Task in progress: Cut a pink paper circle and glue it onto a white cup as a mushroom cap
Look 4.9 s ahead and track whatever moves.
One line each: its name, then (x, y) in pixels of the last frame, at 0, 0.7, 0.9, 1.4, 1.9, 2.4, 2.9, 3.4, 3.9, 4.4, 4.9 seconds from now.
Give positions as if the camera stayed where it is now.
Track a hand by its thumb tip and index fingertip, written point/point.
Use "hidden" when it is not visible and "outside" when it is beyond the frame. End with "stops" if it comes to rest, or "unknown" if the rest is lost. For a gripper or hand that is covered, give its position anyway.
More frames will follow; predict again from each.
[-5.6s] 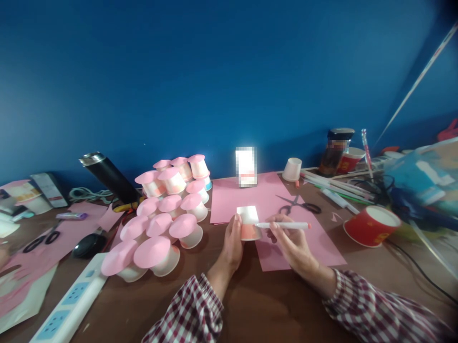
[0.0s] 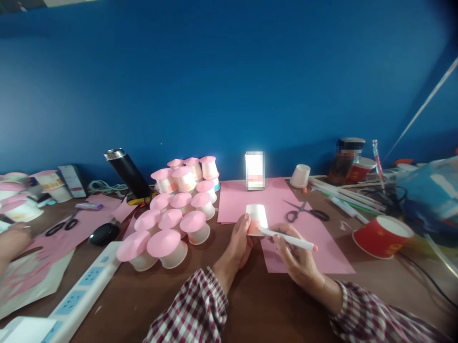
white marker with orange end: (289, 239) (288, 225) (288, 226) (287, 228) (286, 227) (286, 228) (296, 229) (295, 229) (291, 228) stops
left hand: (248, 214)/(259, 219) (243, 213)/(255, 214) (242, 212)/(255, 214) (243, 212)/(256, 213) (241, 211)/(255, 213) (245, 212)/(251, 214) (242, 212)/(250, 215) (249, 225)/(250, 217) (248, 223)/(247, 214) stops
right hand: (276, 236)/(270, 232) (283, 220)/(279, 229) (283, 219)/(282, 230) (281, 221)/(277, 234) (281, 222)/(276, 234) (281, 222)/(278, 237) (280, 226)/(277, 222) (282, 227)/(276, 220) (278, 227)/(272, 221) stops

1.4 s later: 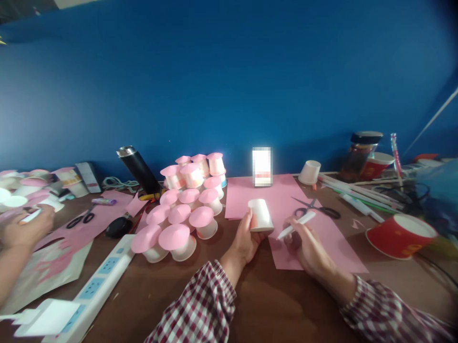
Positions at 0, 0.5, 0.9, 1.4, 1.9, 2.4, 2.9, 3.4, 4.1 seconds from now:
white marker with orange end: (296, 225) (296, 224) (296, 225) (306, 226) (305, 226) (301, 225) stops
left hand: (251, 209)/(264, 209) (249, 208)/(263, 209) (253, 209)/(259, 210) (250, 208)/(258, 212) (258, 222)/(257, 214) (256, 220)/(254, 210) (258, 217)/(256, 210) stops
right hand: (290, 218)/(287, 231) (290, 219)/(285, 231) (290, 219)/(287, 234) (289, 223)/(286, 219) (292, 224)/(285, 217) (288, 224)/(281, 218) stops

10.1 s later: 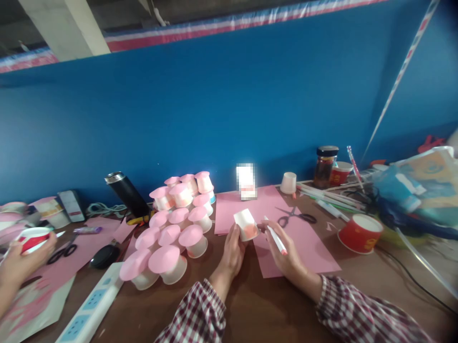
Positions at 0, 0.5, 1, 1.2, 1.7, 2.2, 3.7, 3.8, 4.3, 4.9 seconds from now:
left hand: (238, 224)/(248, 220) (241, 225)/(249, 220) (246, 228)/(253, 223) stops

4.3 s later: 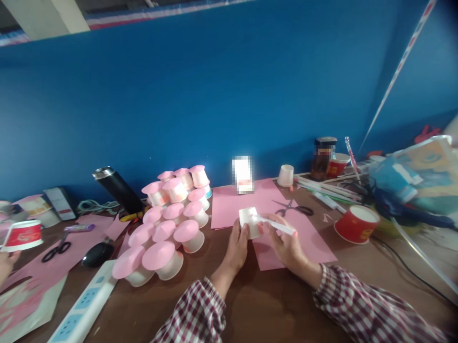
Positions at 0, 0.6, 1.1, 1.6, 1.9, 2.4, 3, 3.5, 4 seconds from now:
left hand: (246, 224)/(250, 217) (246, 223)/(249, 218) (246, 223)/(250, 218) (246, 224)/(250, 218) (246, 224)/(250, 217) (247, 224)/(250, 217) (247, 224)/(250, 219) (246, 224)/(249, 218) (235, 220)/(246, 217)

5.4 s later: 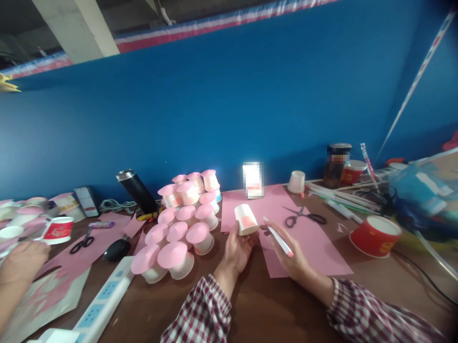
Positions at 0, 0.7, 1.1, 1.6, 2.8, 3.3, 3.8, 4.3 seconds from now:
small white paper cup with orange coloring: (246, 219) (249, 215) (251, 215) (249, 215) (256, 218) stops
left hand: (238, 219)/(249, 219) (242, 221)/(253, 219) (249, 226)/(256, 220) (252, 226)/(256, 224) (250, 226)/(262, 224) (257, 232)/(264, 227) stops

